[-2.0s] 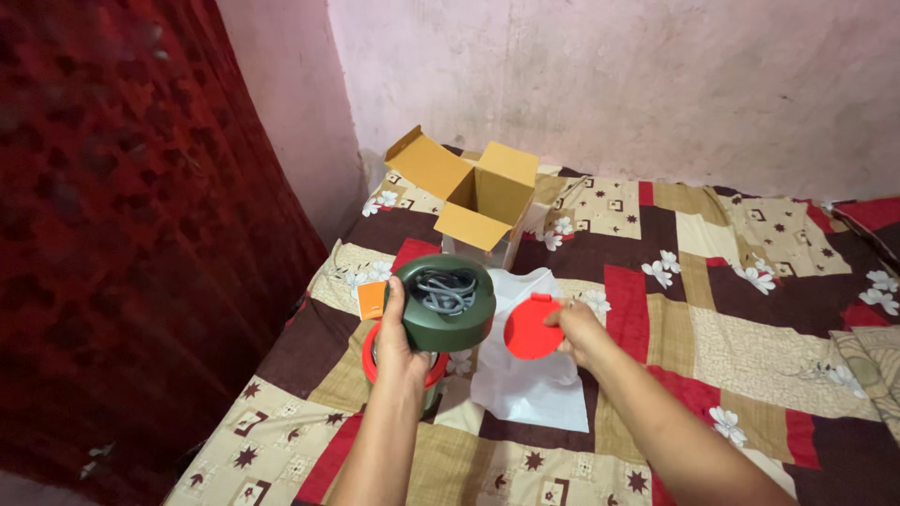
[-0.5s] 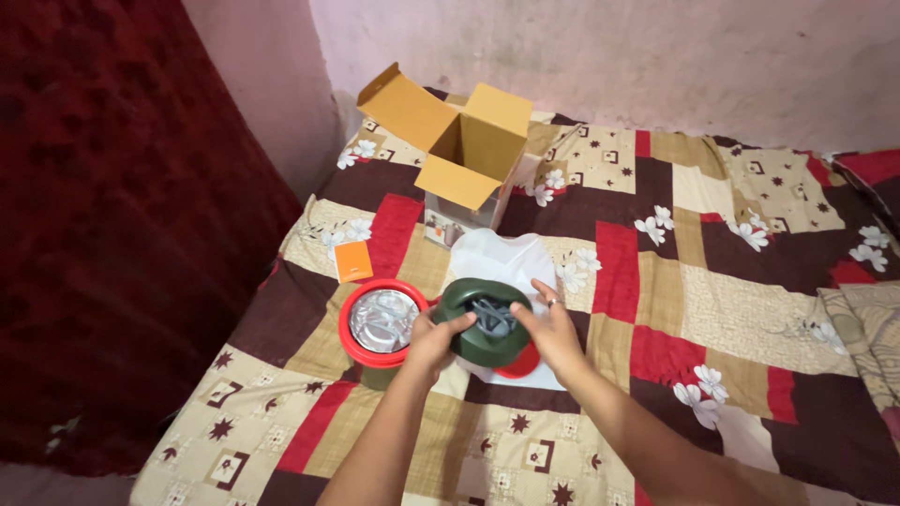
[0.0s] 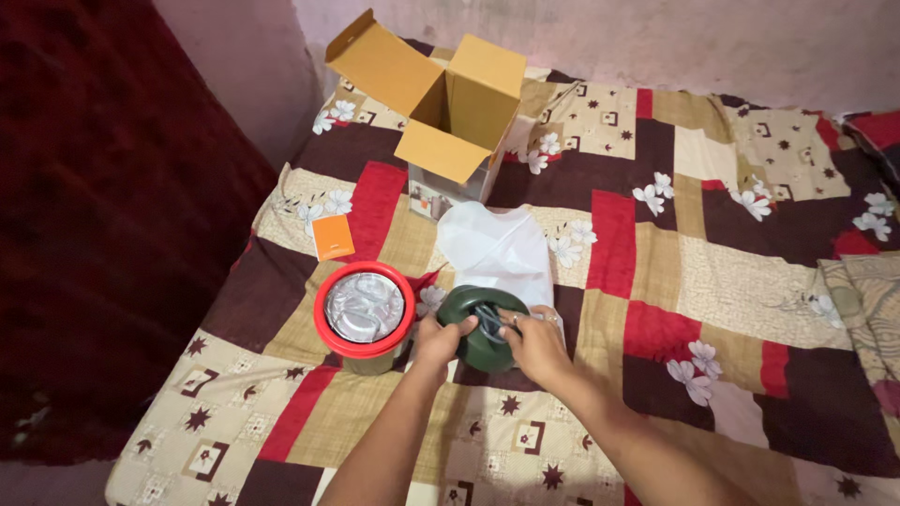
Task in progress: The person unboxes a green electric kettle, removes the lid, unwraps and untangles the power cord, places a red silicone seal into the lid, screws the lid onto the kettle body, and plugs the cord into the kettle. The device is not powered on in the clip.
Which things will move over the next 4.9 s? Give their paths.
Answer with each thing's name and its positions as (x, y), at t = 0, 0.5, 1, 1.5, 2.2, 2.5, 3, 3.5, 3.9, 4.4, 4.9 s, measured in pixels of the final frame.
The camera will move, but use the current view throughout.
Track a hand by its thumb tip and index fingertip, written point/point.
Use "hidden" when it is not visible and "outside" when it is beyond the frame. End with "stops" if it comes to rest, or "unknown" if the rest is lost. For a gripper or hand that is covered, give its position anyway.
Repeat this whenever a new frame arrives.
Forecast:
green lid with handle: (484, 327) (479, 351) (475, 357) (471, 346) (462, 360) (457, 371) (437, 392) stops
gray power cord: (488, 322) (487, 345) (482, 349) (485, 326) (477, 336) (469, 301) (453, 263) (448, 262) (457, 282) (487, 303) (521, 307)
left hand: (474, 320)/(461, 309) (466, 337)/(458, 330) (457, 336)/(450, 341) (450, 331)/(439, 333) (458, 383)/(454, 326) (458, 358)/(445, 323) (363, 247)/(429, 250) (423, 270)/(428, 238) (455, 259)/(445, 224) (440, 232)/(438, 224) (420, 228)/(418, 215)
right hand: (504, 330)/(503, 314) (498, 351)/(496, 347) (493, 358)/(491, 358) (504, 324)/(494, 325) (493, 321)/(479, 327) (502, 278)/(487, 285) (509, 245)/(496, 242) (497, 238)/(473, 243) (490, 244)/(487, 257) (488, 233)/(504, 255) (479, 247)/(508, 258)

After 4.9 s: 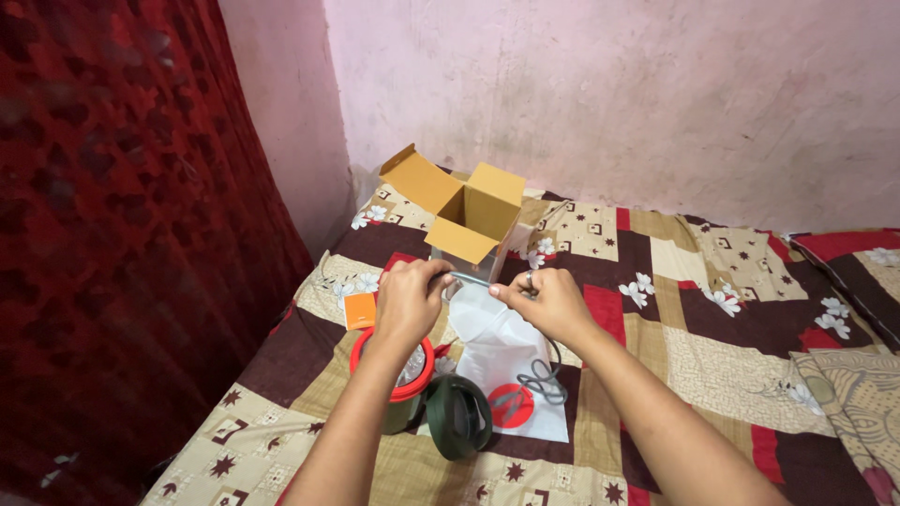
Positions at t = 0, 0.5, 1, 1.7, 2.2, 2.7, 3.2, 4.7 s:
gray power cord: (523, 337) (488, 278) (492, 292) (468, 307) (452, 294) (477, 272) (465, 277) (413, 279)
left hand: (451, 277)/(449, 269) (337, 265)/(333, 260) (429, 264)/(423, 278) (417, 293)/(394, 299) (357, 268)/(336, 290) (394, 255)/(396, 261) (460, 264)/(467, 266) (296, 247)/(288, 239)
right hand: (492, 290)/(512, 303) (536, 285)/(560, 307) (500, 288)/(511, 308) (479, 308)/(482, 321) (498, 308)/(519, 306) (503, 272)/(510, 286) (466, 292)/(474, 300) (540, 287)/(538, 301)

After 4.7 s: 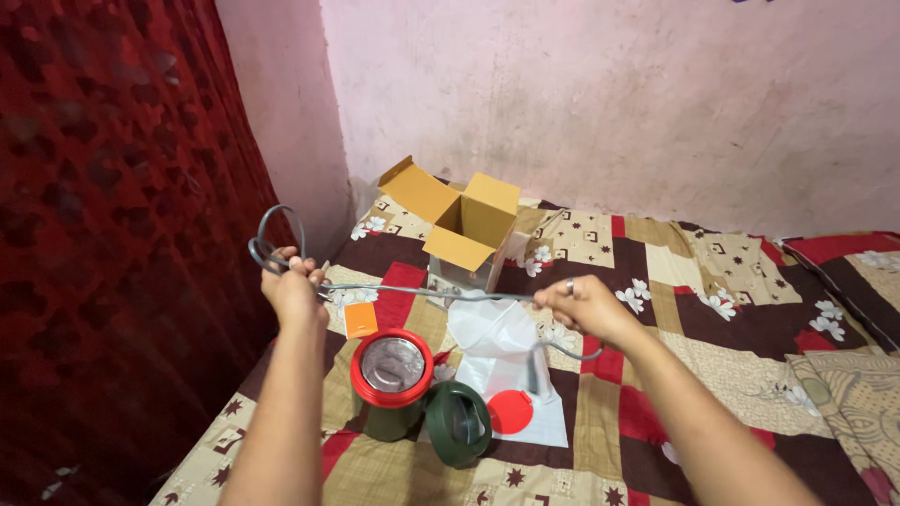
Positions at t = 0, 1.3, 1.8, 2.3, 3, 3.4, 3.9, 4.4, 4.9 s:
green lid with handle: (458, 423) (458, 423) (458, 423) (458, 423) (458, 423) (458, 423) (483, 426) (487, 417) (497, 323)
red round flap: (509, 412) (509, 412) (509, 412) (509, 412) (509, 412) (509, 412) (509, 412) (507, 420) (530, 382)
gray power cord: (415, 291) (466, 287) (409, 263) (476, 302) (523, 367) (552, 415) (566, 452) (558, 447) (558, 447)
left hand: (301, 261)/(294, 253) (456, 279)/(450, 278) (374, 255)/(367, 255) (471, 284)/(482, 297) (498, 351)/(497, 363) (478, 399)/(452, 387) (471, 424)/(438, 385) (457, 443)/(437, 427) (447, 351)/(439, 349)
right hand: (539, 298)/(536, 311) (491, 280)/(497, 292) (524, 290)/(537, 317) (486, 308)/(503, 288) (519, 374)/(533, 370) (578, 432)/(575, 425) (564, 469)/(560, 468) (508, 467)/(507, 425) (515, 392)/(517, 380)

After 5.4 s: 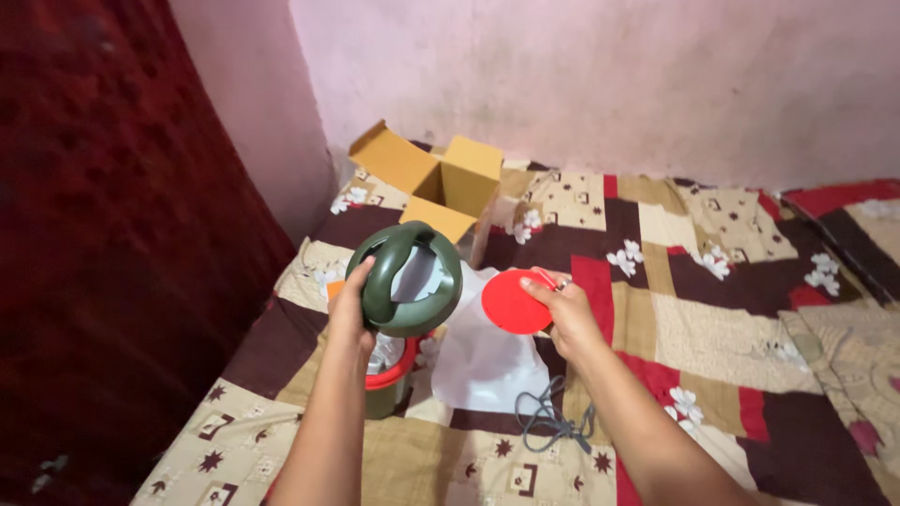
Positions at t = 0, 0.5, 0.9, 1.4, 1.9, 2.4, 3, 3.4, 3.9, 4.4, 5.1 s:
green lid with handle: (405, 278) (393, 273) (392, 254) (410, 248) (415, 242) (413, 243) (425, 257) (426, 264) (428, 267) (432, 273) (436, 280)
red round flap: (517, 301) (489, 241) (465, 255) (445, 258) (446, 249) (441, 250) (448, 260) (448, 265) (452, 267) (449, 270) (451, 275)
left hand: (369, 262)/(377, 265) (372, 234)/(387, 252) (369, 221)/(401, 232) (390, 217)/(426, 228) (399, 210)/(414, 231) (409, 223)/(414, 228) (402, 224)/(421, 237) (398, 227)/(422, 240) (398, 231)/(423, 246) (412, 237)/(423, 254) (412, 237)/(429, 257)
right hand: (528, 279)/(531, 268) (525, 260)/(534, 244) (508, 296)/(506, 278) (489, 303)/(506, 295) (485, 279)/(507, 236) (487, 271)/(500, 245) (495, 279)/(497, 264) (494, 282)/(495, 266) (496, 285)/(499, 267) stops

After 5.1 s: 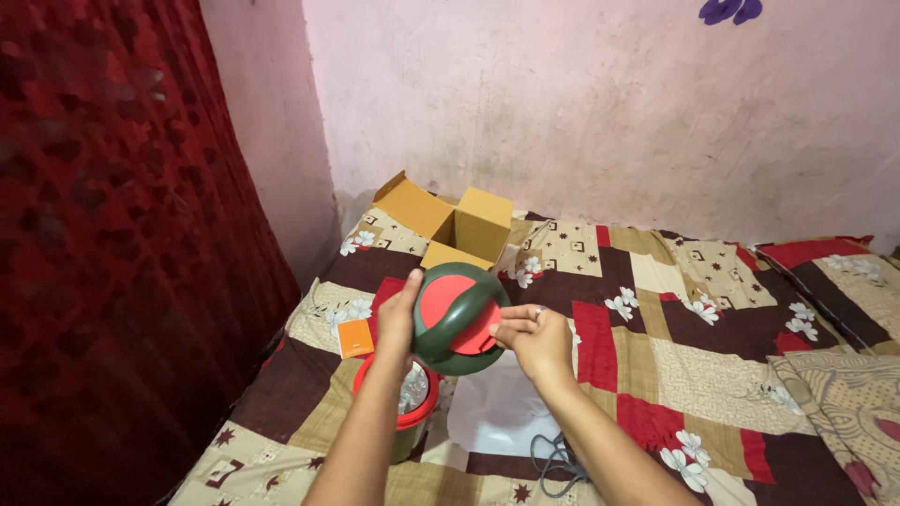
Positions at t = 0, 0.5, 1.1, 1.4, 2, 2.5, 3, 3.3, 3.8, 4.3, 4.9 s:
green lid with handle: (460, 318) (462, 292) (460, 295) (466, 285) (468, 307) (475, 304) (475, 310) (475, 309) (474, 305) stops
red round flap: (461, 313) (482, 291) (473, 305) (480, 291) (474, 310) (481, 305) (484, 308) (484, 308) (476, 302) (472, 293) (472, 292)
left hand: (418, 276)/(432, 296) (428, 284)/(440, 270) (431, 288)/(441, 280) (423, 294)/(440, 283) (428, 264)/(448, 268) (430, 262)/(452, 270) (437, 268)/(455, 276) (437, 268)/(456, 275) (432, 268)/(449, 275) (446, 284)/(447, 269) (436, 287)/(449, 285)
right hand: (498, 324)/(502, 313) (504, 314)/(507, 308) (494, 323)/(500, 307) (505, 320)/(514, 307) (516, 308)/(516, 291) (527, 302)/(536, 298) (531, 311)/(546, 307) (531, 308)/(548, 305) (514, 317)/(525, 302) (513, 299)/(542, 279) (497, 296)/(502, 282)

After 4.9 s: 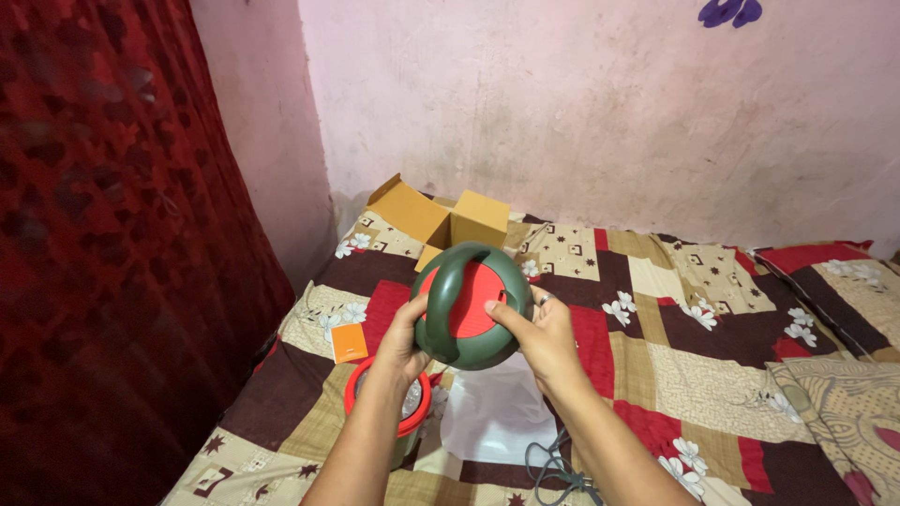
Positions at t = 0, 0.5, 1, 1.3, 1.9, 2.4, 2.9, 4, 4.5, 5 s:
green lid with handle: (471, 305) (473, 305) (452, 363) (476, 448) stops
red round flap: (465, 299) (470, 301) (463, 356) (475, 452) (469, 437) stops
stacked steel containers in plastic wrap: (411, 398) (411, 398) (411, 398) (411, 398) (380, 396) (381, 412) (405, 346) (403, 420) (391, 429) (390, 415)
left hand: (430, 293)/(443, 291) (434, 289)/(448, 283) (429, 309)/(443, 324) (398, 422)/(370, 357) (388, 442)/(365, 381) (383, 459)/(371, 386) (376, 468)/(360, 392) (380, 474)/(362, 397) (400, 489)/(365, 392) (386, 464)/(375, 382)
right hand: (491, 303)/(496, 289) (491, 301)/(496, 291) (468, 377)/(462, 346) (484, 450)/(486, 421) (400, 431)/(399, 397) (402, 432)/(413, 408) (462, 334)/(482, 313) (465, 390)/(481, 357) (438, 411)/(458, 387) (418, 407)/(438, 387)

